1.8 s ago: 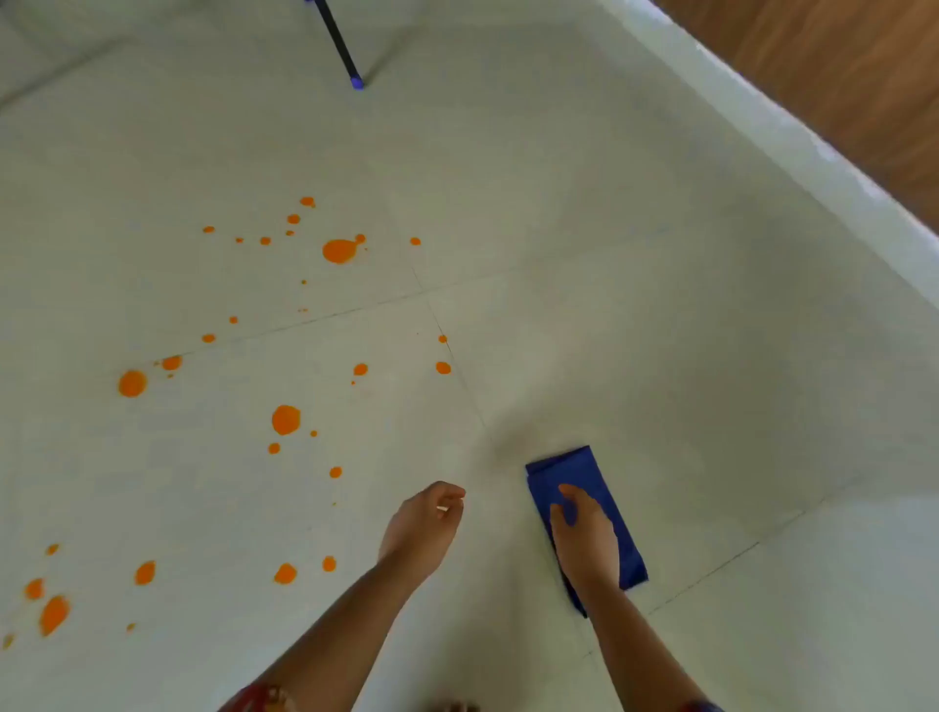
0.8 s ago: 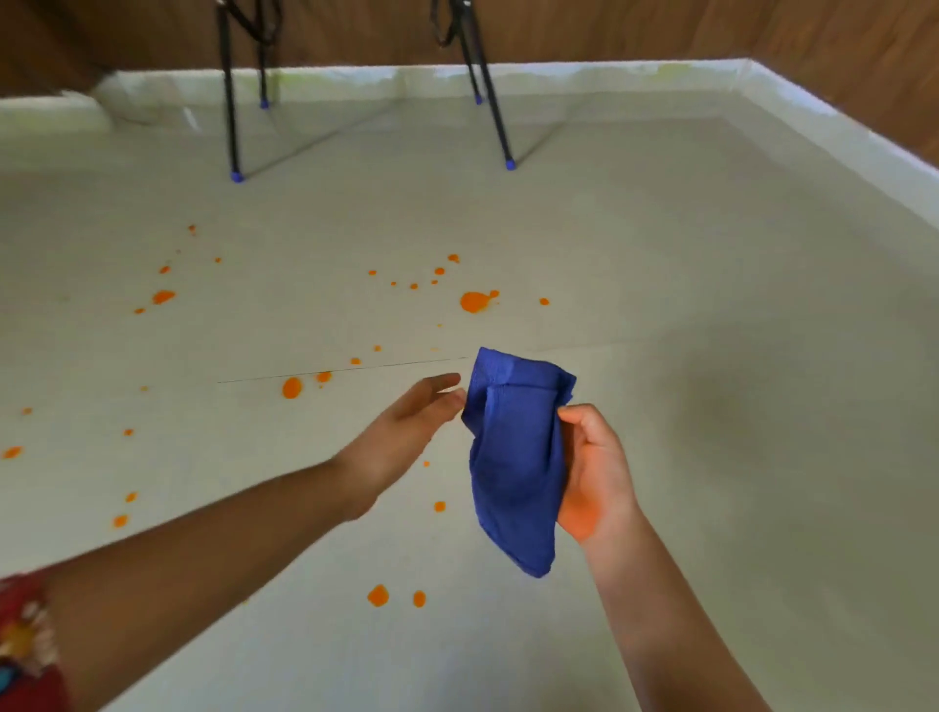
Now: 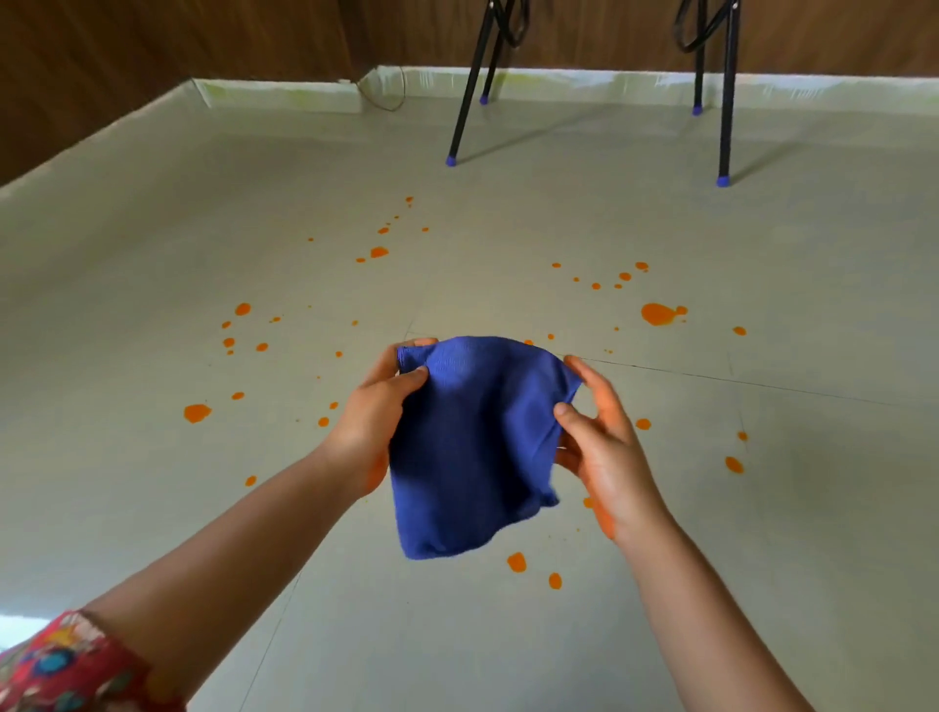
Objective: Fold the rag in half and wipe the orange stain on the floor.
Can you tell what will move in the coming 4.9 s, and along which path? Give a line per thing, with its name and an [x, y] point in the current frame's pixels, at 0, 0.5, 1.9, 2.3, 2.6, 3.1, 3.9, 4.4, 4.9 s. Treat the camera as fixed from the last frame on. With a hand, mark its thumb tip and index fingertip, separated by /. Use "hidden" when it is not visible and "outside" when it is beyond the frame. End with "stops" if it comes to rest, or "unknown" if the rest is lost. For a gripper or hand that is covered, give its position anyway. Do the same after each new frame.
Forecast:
blue rag: [475, 437] [506, 433] [635, 524] [631, 644] [627, 637] [586, 638] [504, 636] [479, 597] [563, 549]
left hand: [425, 374]/[445, 350] [444, 378]/[459, 371] [551, 462]/[583, 437] [509, 659]/[554, 638] [446, 626]/[463, 562] [387, 622]/[377, 544] [385, 642]/[375, 547] [360, 650]/[343, 557] [421, 603]/[414, 522]
right hand: [553, 408]/[547, 372] [595, 420]/[600, 404] [730, 552]/[730, 539] outside/[679, 700] [576, 628]/[601, 580] [539, 650]/[540, 595] [463, 678]/[448, 622] [450, 633]/[425, 595] [517, 565]/[527, 513]

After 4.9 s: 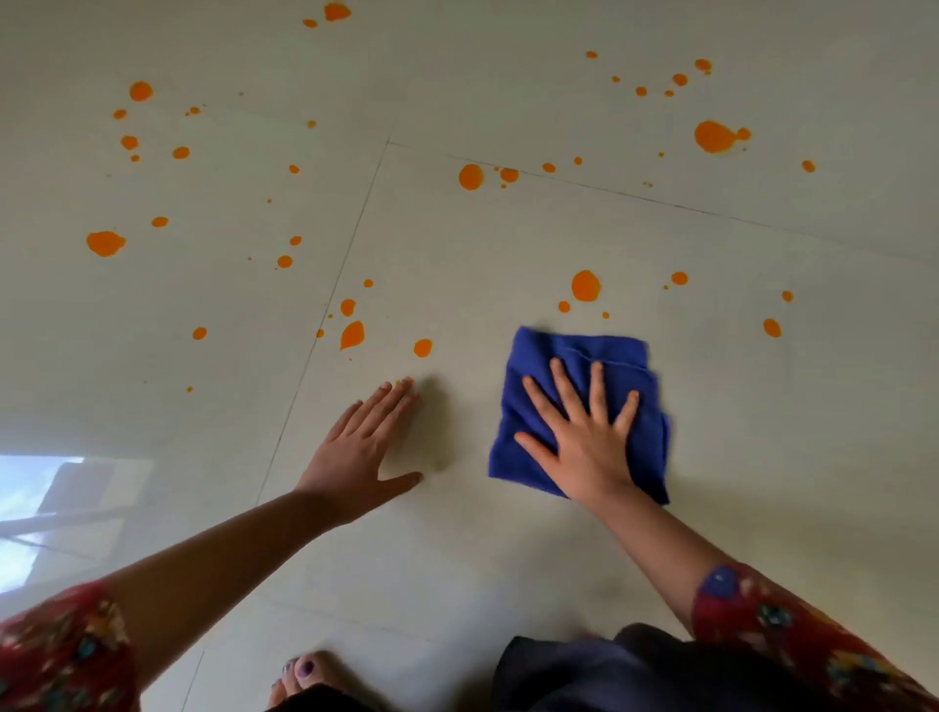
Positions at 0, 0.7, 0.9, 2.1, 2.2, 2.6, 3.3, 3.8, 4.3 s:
blue rag: [580, 415] [648, 462] [646, 406] [547, 367] [496, 360] [445, 329] [429, 341] [397, 304] [325, 367]
left hand: [425, 472]/[411, 388] [474, 436]/[472, 361] [470, 440]/[469, 368] [299, 397]/[271, 351] [280, 388]/[249, 345] [273, 397]/[254, 352] [238, 437]/[183, 393] [225, 441]/[150, 413] [186, 436]/[120, 406]
right hand: [525, 430]/[539, 377] [594, 472]/[596, 426] [588, 399]/[619, 360] [503, 362]/[503, 323] [448, 368]/[445, 327] [401, 347]/[395, 305] [392, 368]/[369, 323] [353, 318]/[347, 280] [299, 415]/[261, 391]

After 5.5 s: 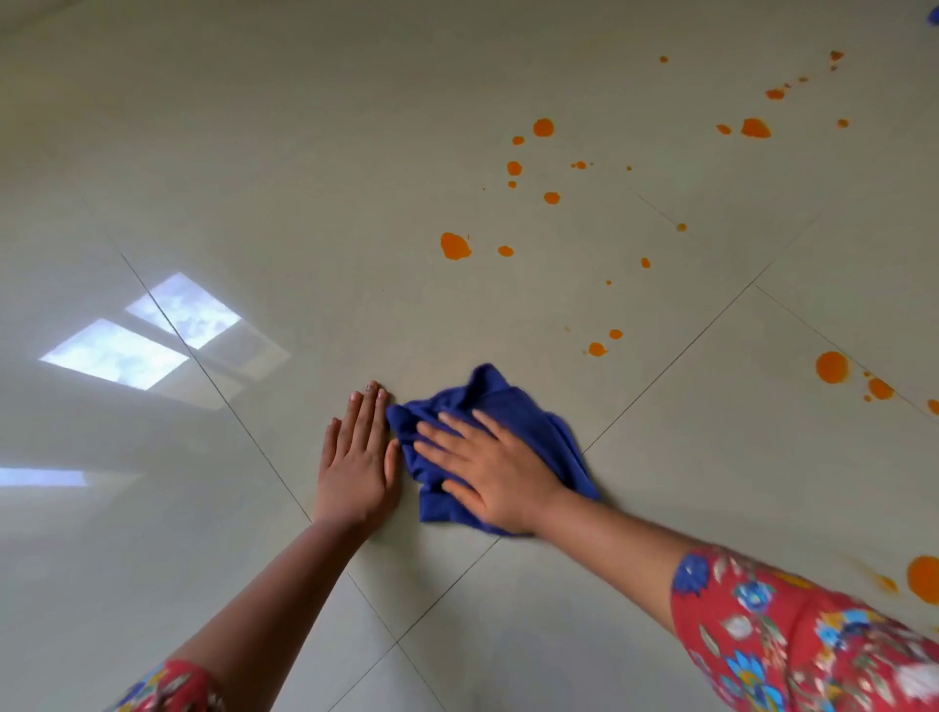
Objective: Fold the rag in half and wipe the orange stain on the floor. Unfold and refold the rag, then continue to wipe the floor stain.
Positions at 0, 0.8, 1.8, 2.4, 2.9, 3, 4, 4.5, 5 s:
blue rag: [489, 451] [720, 470] [658, 368] [648, 410] [773, 467] [776, 466] [806, 238] [798, 147] [739, 160]
left hand: [393, 440]/[378, 393] [528, 410]/[483, 343] [529, 410]/[484, 341] [542, 428]/[486, 342] [537, 440]/[527, 372] [558, 450]/[560, 401] [794, 179]/[817, 214] outside/[809, 62] [706, 78]/[719, 94]
right hand: [444, 479]/[423, 438] [666, 462]/[660, 414] [606, 358]/[605, 323] [597, 424]/[579, 384] [711, 453]/[709, 408] [722, 448]/[720, 409] [933, 247]/[899, 218] [819, 127]/[820, 131] [829, 132]/[772, 142]

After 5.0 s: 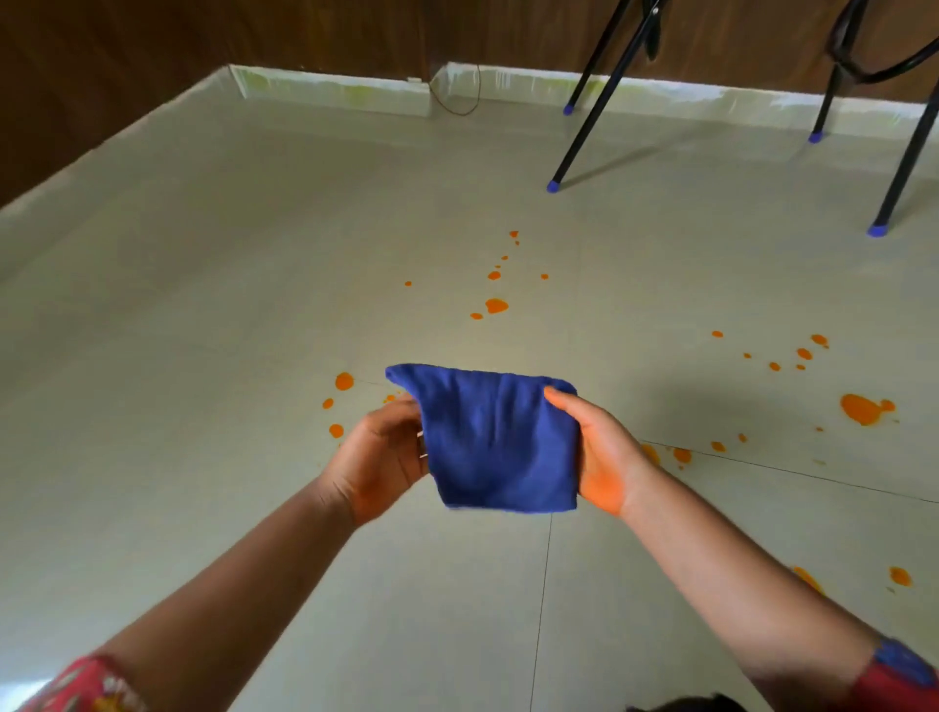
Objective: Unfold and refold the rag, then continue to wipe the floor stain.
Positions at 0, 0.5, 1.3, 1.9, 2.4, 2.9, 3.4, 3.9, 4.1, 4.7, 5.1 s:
blue rag: [496, 437] [491, 494] [561, 487] [539, 561] [549, 561] [560, 456] [585, 365] [573, 402] [559, 388] [565, 441] [560, 558]
left hand: [441, 413]/[456, 411] [500, 421]/[500, 432] [510, 478]/[524, 476] [493, 492]/[484, 471] [516, 506]/[500, 503] [490, 378]/[510, 384] [501, 284]/[492, 279] [470, 346]/[499, 341] [477, 307]/[497, 342] [493, 421]/[502, 410] [507, 565]/[502, 565]
right hand: [536, 391]/[509, 397] [490, 475]/[501, 471] [598, 504]/[602, 500] [563, 501]/[551, 467] [579, 537]/[578, 529] [597, 400]/[588, 385] [632, 284]/[682, 275] [655, 301]/[654, 313] [641, 298]/[589, 325] [617, 427]/[596, 423] [619, 570]/[637, 574]

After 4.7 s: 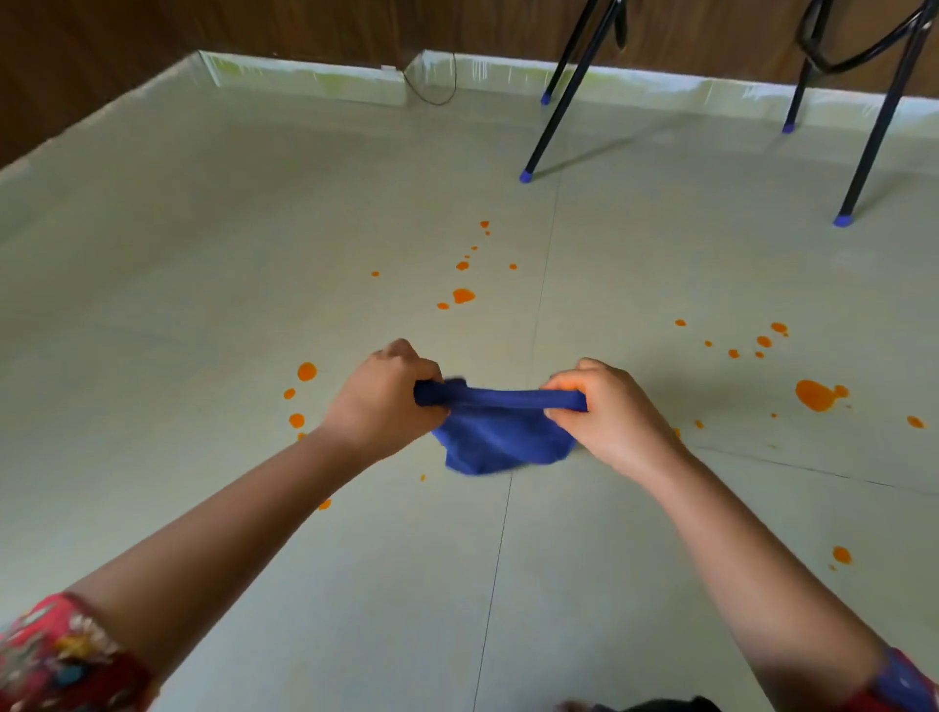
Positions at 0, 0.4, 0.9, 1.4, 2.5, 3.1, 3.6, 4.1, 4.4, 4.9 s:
blue rag: [502, 424] [505, 540] [494, 552] [426, 539] [284, 564] [279, 467] [246, 453] [310, 429] [337, 452] [360, 422]
left hand: [432, 405]/[441, 395] [453, 548]/[447, 548] [441, 527]/[448, 513] [260, 533]/[256, 506] [208, 598]/[188, 559] [193, 489]/[171, 465] [189, 491]/[170, 468] [199, 492]/[182, 460] [198, 491]/[180, 460] [213, 475]/[196, 442]
right hand: [554, 410]/[532, 406] [564, 551]/[578, 554] [509, 525]/[516, 511] [410, 557]/[385, 521] [258, 597]/[221, 574] [248, 478]/[237, 445] [215, 466]/[205, 437] [285, 440]/[270, 412] [321, 476]/[290, 453] [338, 430]/[322, 401]

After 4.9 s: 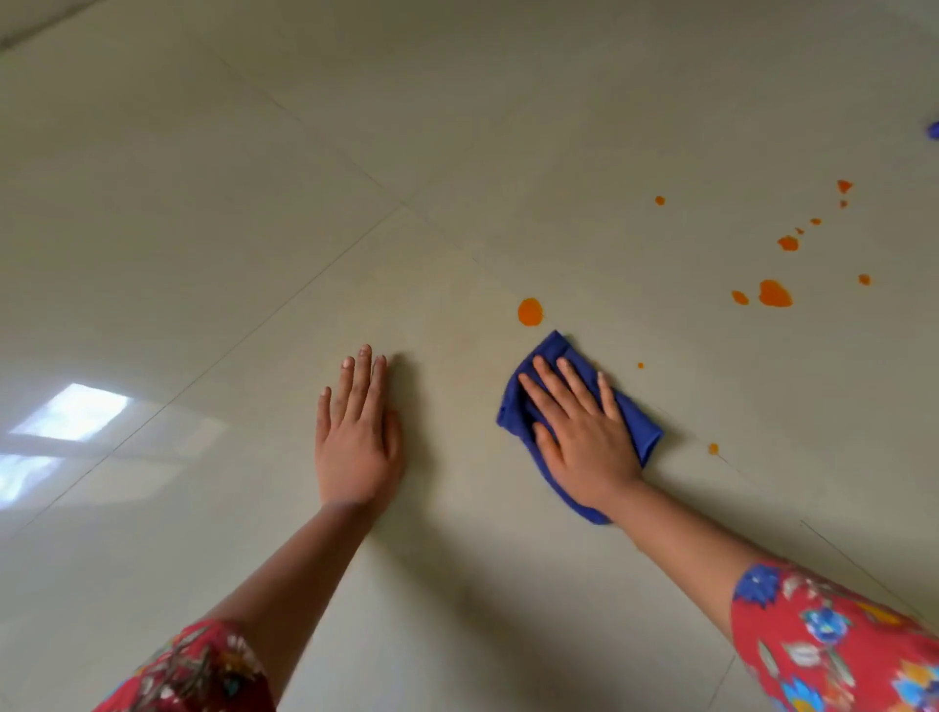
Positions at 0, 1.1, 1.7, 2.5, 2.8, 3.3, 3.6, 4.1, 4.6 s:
blue rag: [577, 426] [637, 359] [547, 334] [620, 386] [703, 490] [775, 492] [750, 594] [805, 638] outside
left hand: [386, 412]/[378, 358] [470, 401]/[463, 348] [460, 398]/[449, 349] [471, 397]/[462, 349] [485, 406]/[479, 355] [541, 444]/[531, 381] [637, 540]/[615, 445] [637, 562]/[617, 449] [688, 661]/[735, 590]
right hand: [543, 421]/[535, 369] [606, 343]/[608, 305] [514, 328]/[507, 289] [585, 372]/[586, 332] [655, 483]/[646, 432] [740, 467]/[743, 425] [705, 580]/[698, 524] [768, 603]/[774, 549] outside/[800, 653]

